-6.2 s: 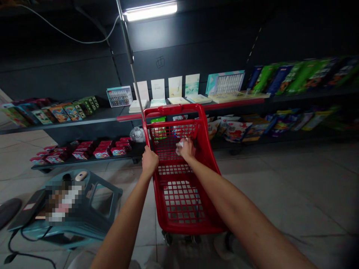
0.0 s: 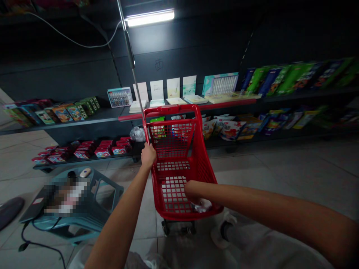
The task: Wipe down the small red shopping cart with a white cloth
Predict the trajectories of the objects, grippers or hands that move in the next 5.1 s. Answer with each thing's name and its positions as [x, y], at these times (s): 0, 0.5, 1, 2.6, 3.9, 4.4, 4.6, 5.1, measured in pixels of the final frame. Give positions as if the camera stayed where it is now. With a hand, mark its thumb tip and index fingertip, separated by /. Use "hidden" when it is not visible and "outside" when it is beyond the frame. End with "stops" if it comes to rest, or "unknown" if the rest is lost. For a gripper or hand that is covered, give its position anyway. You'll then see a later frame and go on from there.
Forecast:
small red shopping cart: [178, 166] [179, 166] [178, 167] [171, 160] [182, 154] [186, 155] stops
white cloth: hidden hidden [176, 205] [188, 160] [201, 142] [191, 151] [182, 158] [179, 156]
left hand: [151, 145]/[150, 146] [151, 144]/[150, 146] [150, 144]/[149, 145] [157, 153]/[157, 155] [175, 173]/[170, 180] [176, 171]/[170, 175] [176, 170]/[170, 164] [175, 169]/[169, 167]

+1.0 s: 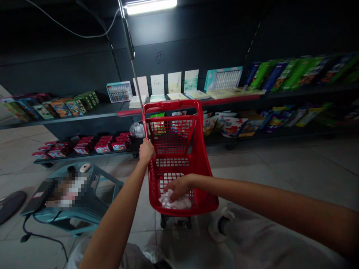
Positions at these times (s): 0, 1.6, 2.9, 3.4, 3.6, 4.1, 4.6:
small red shopping cart: [177, 163] [170, 157] [181, 151] [185, 151] [186, 150] [184, 151] [187, 147]
white cloth: [174, 201] [187, 156] [201, 138] [191, 148] [181, 154] [178, 153] [220, 130]
left hand: [149, 140]/[149, 141] [156, 149]/[156, 151] [174, 169]/[169, 176] [175, 167]/[169, 172] [175, 166]/[169, 160] [174, 165]/[168, 164] [175, 161]/[168, 168]
right hand: [173, 206]/[171, 204] [184, 153]/[188, 152] [200, 143]/[200, 142] [189, 154]/[192, 154] [174, 160]/[178, 159] [176, 157]/[176, 155] [221, 141]/[217, 131]

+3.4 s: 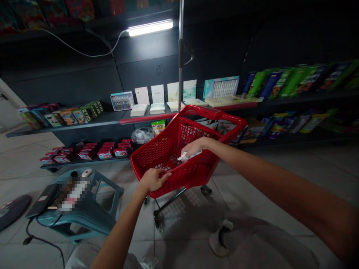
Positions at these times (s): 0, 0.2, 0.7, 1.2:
white cloth: [186, 155] [177, 162] [175, 160] [213, 139]
left hand: [170, 174]/[165, 178] [170, 173]/[165, 167] [169, 172]/[165, 171] [170, 168]/[164, 175]
right hand: [185, 161]/[188, 161] [170, 167]/[174, 166] [172, 164]/[173, 162] [214, 149]/[210, 139]

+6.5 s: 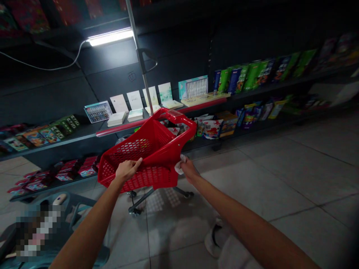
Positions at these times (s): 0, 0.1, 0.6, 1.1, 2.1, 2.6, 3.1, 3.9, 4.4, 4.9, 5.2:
small red shopping cart: [147, 155] [147, 155] [146, 159] [145, 160] [135, 167] [137, 162] [141, 161] [142, 160] [142, 163] [140, 165] [139, 166]
white cloth: [180, 165] [187, 153] [187, 127] [179, 143] [171, 176] [166, 154] [178, 126] [142, 173] [155, 155] [178, 131] [171, 138]
left hand: [142, 160]/[138, 170] [141, 161]/[137, 171] [140, 166]/[134, 176] [135, 165]/[131, 174] [148, 170]/[154, 174] [143, 170]/[150, 175] [132, 175]/[141, 177] [133, 172]/[140, 175] [125, 170]/[131, 177] unknown
right hand: [178, 162]/[179, 159] [187, 154]/[187, 148] [185, 145]/[181, 134] [174, 146]/[175, 143] [172, 176]/[151, 168] [157, 145]/[156, 148] [176, 126]/[181, 126] [155, 185]/[143, 180] [172, 171]/[159, 170] [190, 140]/[182, 137] [180, 146]/[174, 143]

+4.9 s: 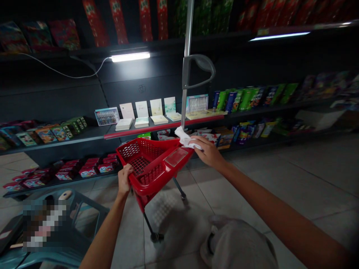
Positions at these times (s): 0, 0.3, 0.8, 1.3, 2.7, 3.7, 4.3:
small red shopping cart: [151, 165] [150, 166] [138, 170] [138, 167] [138, 163] [146, 168] [147, 167]
white cloth: [186, 139] [180, 144] [163, 158] [171, 120] [136, 169] [170, 159] [165, 164]
right hand: [196, 147]/[188, 145] [187, 151]/[182, 149] [171, 164]/[165, 160] [185, 109]/[179, 103] [143, 172]/[139, 166] [175, 162]/[171, 157] [168, 170]/[166, 159]

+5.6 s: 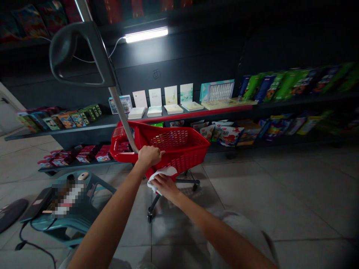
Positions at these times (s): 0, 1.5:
white cloth: [160, 178] [204, 154]
right hand: [153, 185]/[151, 183] [205, 148]/[208, 147]

